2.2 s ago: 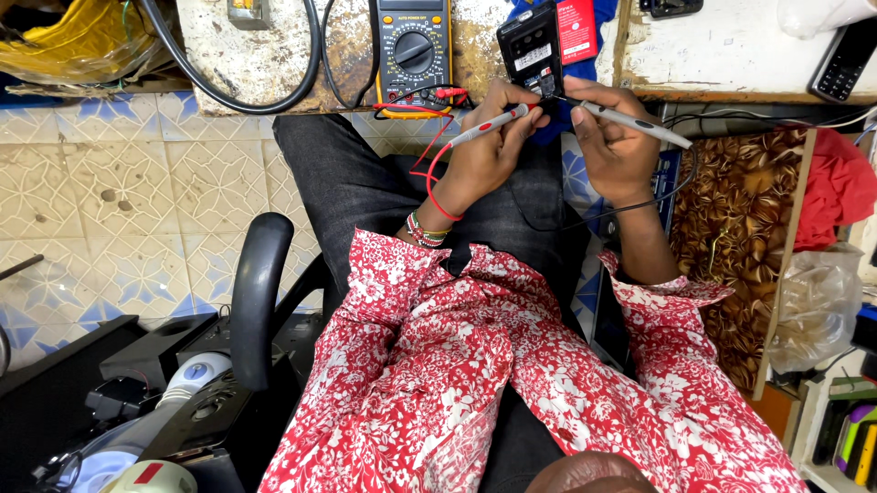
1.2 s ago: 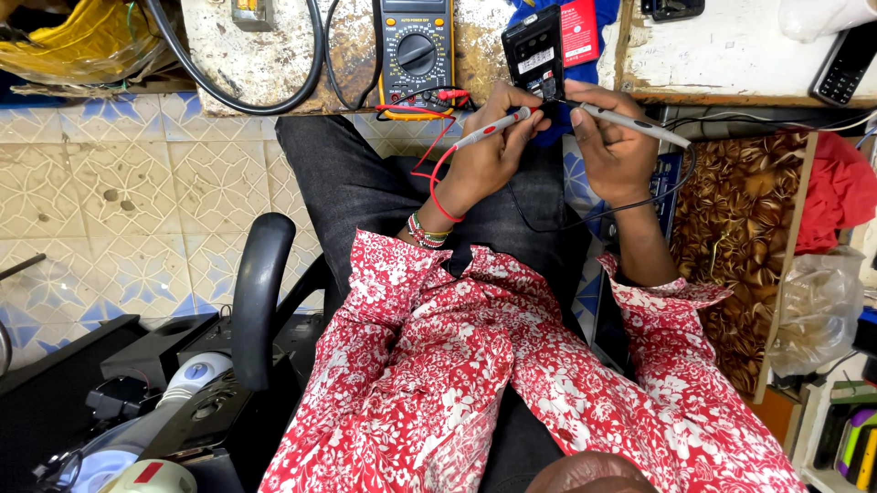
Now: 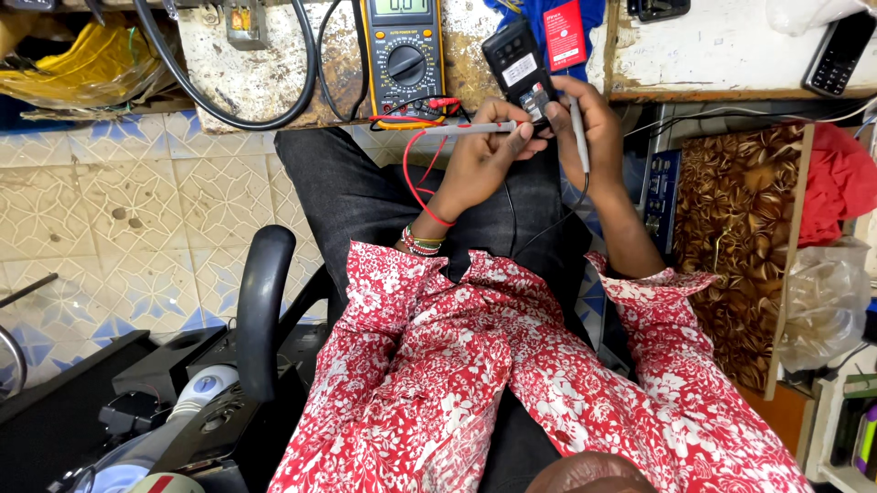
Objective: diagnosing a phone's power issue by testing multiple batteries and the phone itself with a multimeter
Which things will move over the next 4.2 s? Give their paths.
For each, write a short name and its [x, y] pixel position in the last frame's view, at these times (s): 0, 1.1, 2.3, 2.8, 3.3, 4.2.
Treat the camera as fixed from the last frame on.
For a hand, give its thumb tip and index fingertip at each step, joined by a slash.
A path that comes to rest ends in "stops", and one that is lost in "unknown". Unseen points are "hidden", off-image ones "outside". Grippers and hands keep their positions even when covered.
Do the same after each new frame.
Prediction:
black phone with open back: [521, 73] [509, 108] [509, 125] [513, 129] [512, 93] [522, 48]
red phone battery: [565, 36] [565, 36] [581, 71] [585, 80] [591, 96] [587, 131]
grey multimeter probe with red lead: [473, 129] [447, 144] [454, 136] [453, 135] [470, 117] hidden
grey multimeter probe with black lead: [578, 134] [535, 236] [496, 207] [496, 207] [496, 207] hidden
left hand: [528, 130]/[524, 123] [502, 119]/[511, 114] [486, 96]/[541, 100] [485, 97]/[545, 105] [507, 76]/[531, 70] [522, 87]/[499, 17]
right hand: [551, 104]/[550, 82] [597, 207]/[548, 186] [597, 74]/[584, 57] [597, 77]/[583, 70] [600, 90]/[599, 52] [593, 113]/[577, 92]

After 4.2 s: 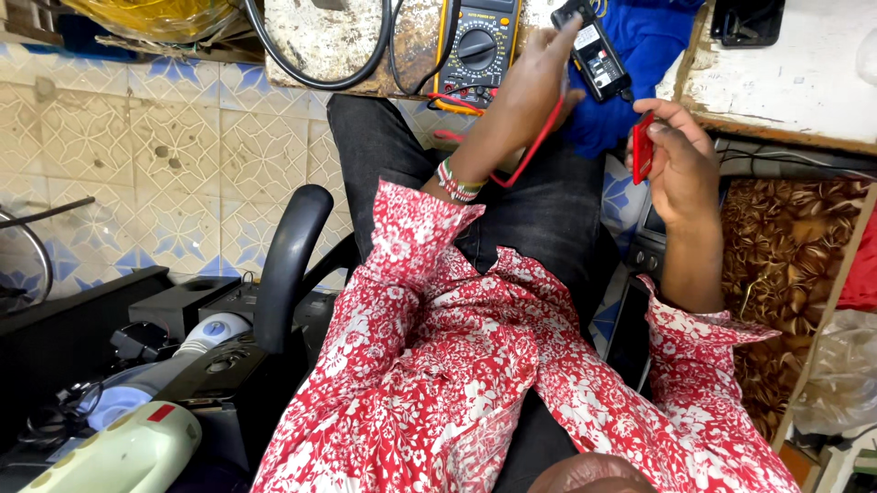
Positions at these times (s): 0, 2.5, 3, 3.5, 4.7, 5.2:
red phone battery: [641, 148] [489, 178] [507, 156] [493, 149] stops
left hand: [582, 93]/[574, 18] [501, 138]/[500, 178] [501, 139]/[514, 130] [512, 158]/[512, 137] stops

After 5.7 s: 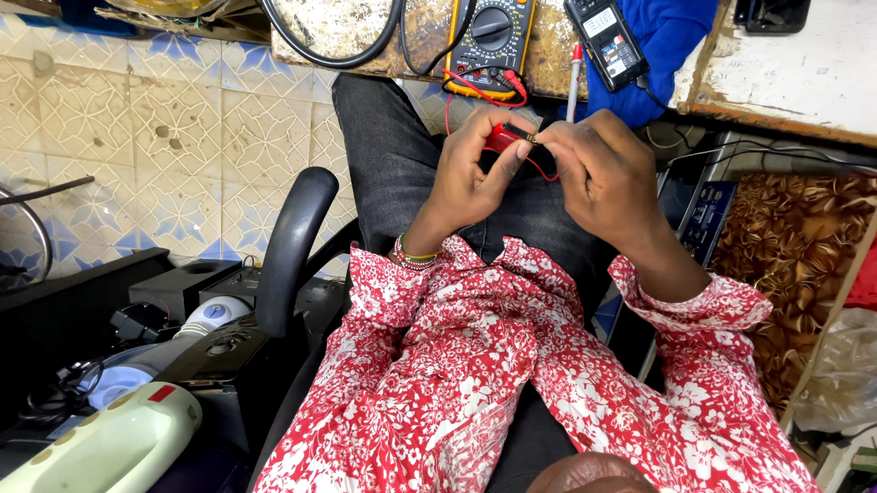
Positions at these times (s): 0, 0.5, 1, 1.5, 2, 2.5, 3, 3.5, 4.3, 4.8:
red phone battery: [507, 137] [508, 139] [510, 138] [510, 139] [510, 138] [508, 136] [508, 137] [488, 142] [497, 132] [505, 142]
small thin metal scraping tool: hidden hidden hidden hidden hidden hidden hidden [535, 144] [551, 128] hidden
left hand: [525, 142]/[530, 123] [526, 143]/[531, 125] [527, 145]/[532, 127] [527, 143]/[535, 127] [526, 143]/[532, 126] [527, 142]/[531, 124] [525, 140]/[530, 124] [511, 144]/[508, 136] [508, 126]/[509, 109] [517, 144]/[524, 132]

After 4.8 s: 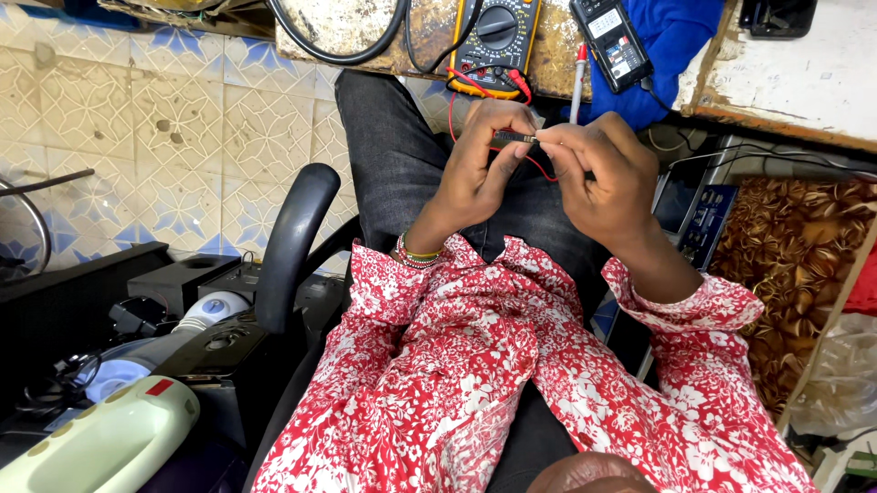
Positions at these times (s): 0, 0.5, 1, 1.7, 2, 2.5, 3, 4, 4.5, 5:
red phone battery: [511, 138] [513, 136] [515, 134] [515, 132] [516, 130] [512, 126] [513, 120] [509, 127] stops
left hand: [522, 141]/[530, 129] [525, 144]/[533, 131] [526, 143]/[533, 129] [526, 140]/[533, 126] [527, 140]/[534, 126] [523, 133]/[530, 118] [523, 131]/[528, 115] [522, 130]/[526, 109] [515, 132]/[522, 117] [516, 130]/[526, 117]
right hand: [553, 142]/[543, 127] [554, 138]/[540, 125] [553, 140]/[544, 130] [552, 136]/[541, 128] [552, 134]/[542, 125] [546, 129]/[536, 120] [546, 126]/[535, 116] [555, 125]/[546, 110] [540, 129]/[536, 118] [545, 127]/[535, 118]

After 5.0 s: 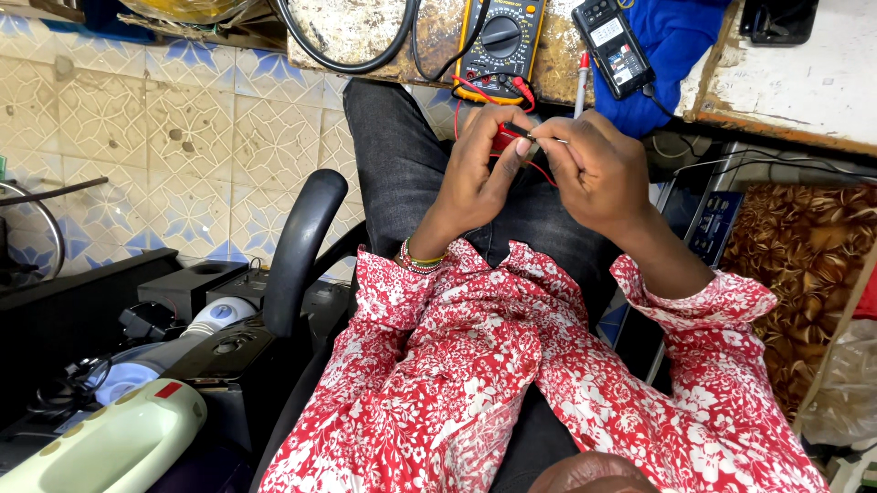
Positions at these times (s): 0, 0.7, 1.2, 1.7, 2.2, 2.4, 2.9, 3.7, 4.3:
black phone with open back: [612, 47] [612, 47] [612, 47] [612, 47] [618, 48] [619, 44] [624, 44] [626, 58] [634, 64]
red phone battery: [511, 136] [514, 141] [521, 145] [525, 141] [678, 65] [670, 55] [675, 73] [671, 80] [641, 81]
left hand: [520, 138]/[531, 125] [526, 143]/[532, 128] [534, 146]/[536, 134] [537, 139]/[540, 128] [621, 80]/[599, 49] [634, 70]/[614, 49] [623, 66]/[619, 42] [609, 46]/[627, 48] [615, 63]/[638, 53]

